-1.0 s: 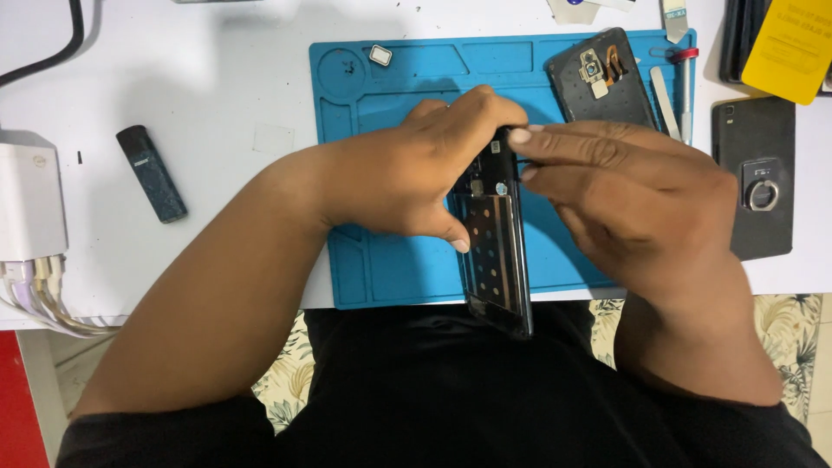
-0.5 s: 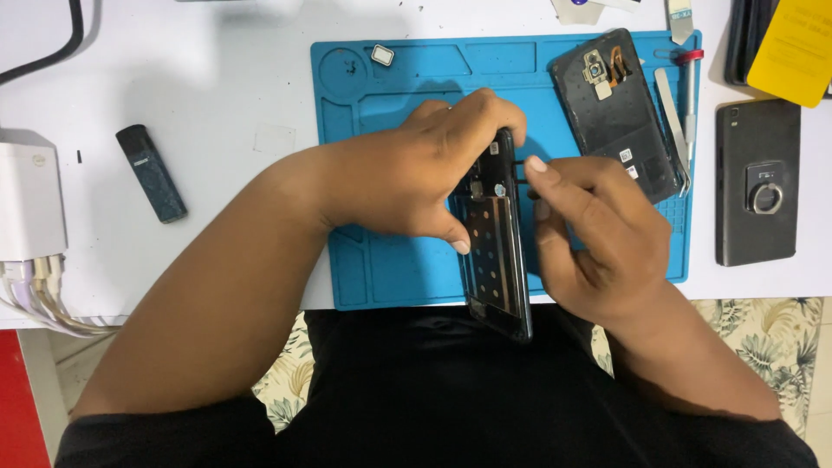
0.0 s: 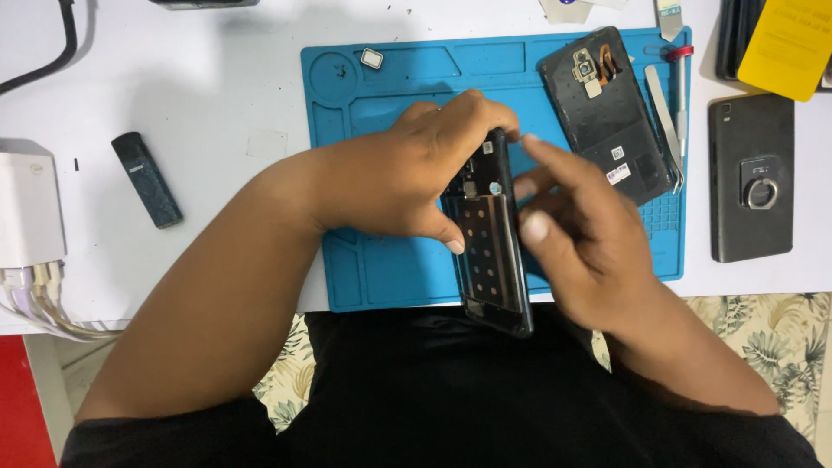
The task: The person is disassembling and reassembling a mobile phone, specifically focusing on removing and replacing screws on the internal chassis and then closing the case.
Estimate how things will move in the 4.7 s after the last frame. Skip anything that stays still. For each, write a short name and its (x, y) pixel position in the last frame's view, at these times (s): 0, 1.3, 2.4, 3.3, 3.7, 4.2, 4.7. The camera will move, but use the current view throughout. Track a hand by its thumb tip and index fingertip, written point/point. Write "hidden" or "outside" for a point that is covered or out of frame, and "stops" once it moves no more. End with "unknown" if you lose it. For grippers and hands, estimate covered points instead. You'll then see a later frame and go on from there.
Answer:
open phone chassis: (491, 234) (504, 223) (495, 224) (495, 224) (488, 232) (479, 230) (467, 235)
black phone back cover: (608, 114) (621, 114) (600, 88) (577, 98) (564, 139) (558, 140) (520, 185)
left hand: (463, 254)/(510, 148) (468, 245)/(528, 128) (469, 125)/(475, 125) (456, 124)/(436, 143) (444, 139)/(443, 144) (449, 137)/(446, 144) (448, 156)/(440, 158)
right hand: (523, 224)/(522, 151) (601, 191)/(690, 114) (633, 159)/(675, 145) (496, 162)/(487, 161) (497, 172)/(465, 174) (484, 193)/(466, 186) (483, 213)/(456, 177)

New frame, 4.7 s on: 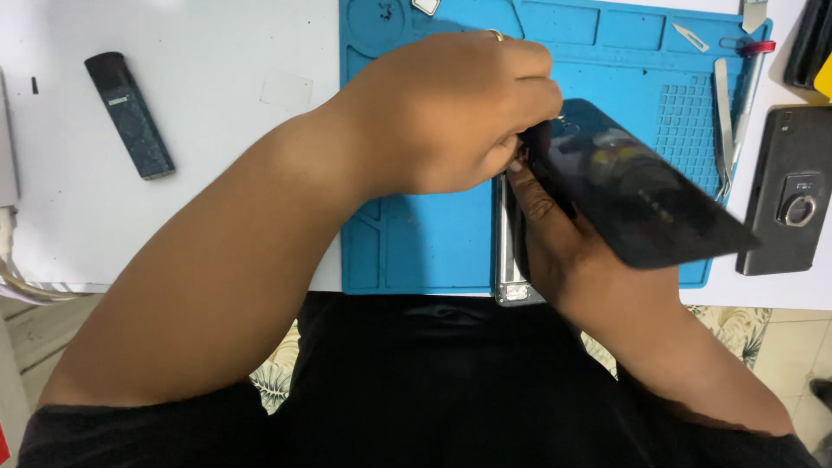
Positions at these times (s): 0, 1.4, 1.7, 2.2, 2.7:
open phone chassis: (517, 227) (519, 227) (518, 229) (540, 220) (540, 220)
black phone back cover: (630, 185) (631, 181) (630, 178) (621, 190) (598, 204)
left hand: (501, 133)/(494, 135) (509, 139)/(525, 126) (511, 143)/(526, 124) (511, 135)/(533, 121) (522, 133)/(549, 119)
right hand: (531, 203)/(512, 160) (535, 194)/(510, 156) (537, 200)/(509, 156) (646, 311)/(769, 321) (652, 308)/(646, 248)

